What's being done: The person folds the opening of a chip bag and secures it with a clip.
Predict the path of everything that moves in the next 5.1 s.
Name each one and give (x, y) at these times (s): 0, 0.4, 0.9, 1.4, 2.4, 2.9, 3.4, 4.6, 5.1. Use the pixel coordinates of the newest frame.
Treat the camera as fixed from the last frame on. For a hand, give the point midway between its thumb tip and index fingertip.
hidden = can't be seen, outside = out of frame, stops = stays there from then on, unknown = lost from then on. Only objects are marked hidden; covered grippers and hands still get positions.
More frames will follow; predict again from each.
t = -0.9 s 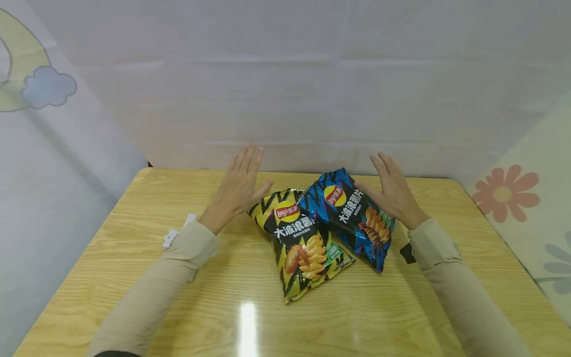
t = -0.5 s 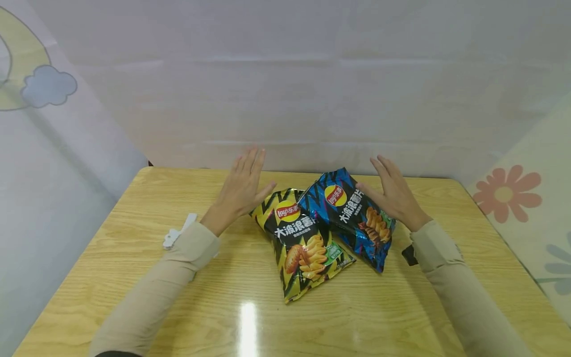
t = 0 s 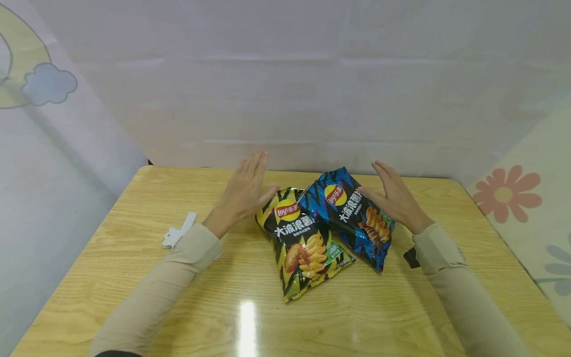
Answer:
left hand: (279, 169) (282, 173) (286, 178) (289, 183) (294, 187) (298, 191) (301, 193) (309, 200) (313, 203)

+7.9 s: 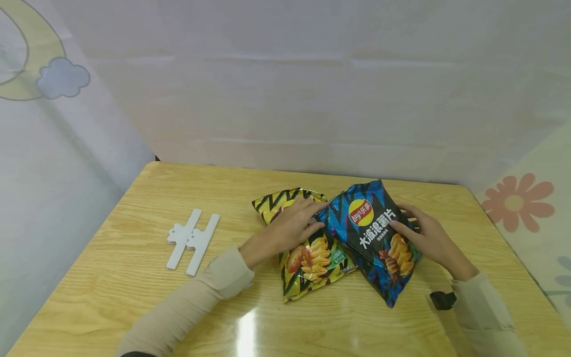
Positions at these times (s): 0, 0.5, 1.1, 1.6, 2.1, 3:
blue Lay's chip bag: (374, 236) (378, 243) (379, 244) (377, 249) (375, 253) (360, 262)
left hand: (334, 214) (336, 216) (336, 213) (336, 221) (334, 225) (322, 223)
right hand: (402, 213) (407, 221) (407, 221) (405, 225) (403, 228) (390, 234)

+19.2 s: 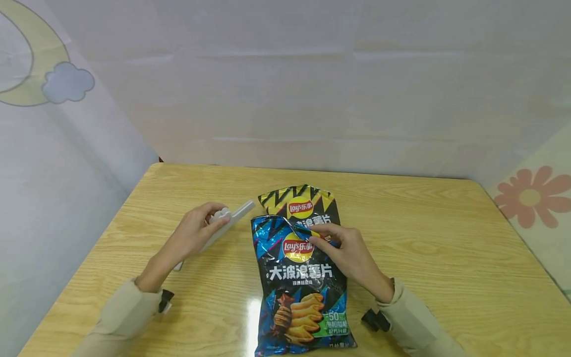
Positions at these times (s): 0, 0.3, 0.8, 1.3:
white bag clip: (227, 220) (234, 215) (244, 210) (254, 208)
left hand: (231, 214) (236, 210) (245, 203) (256, 200)

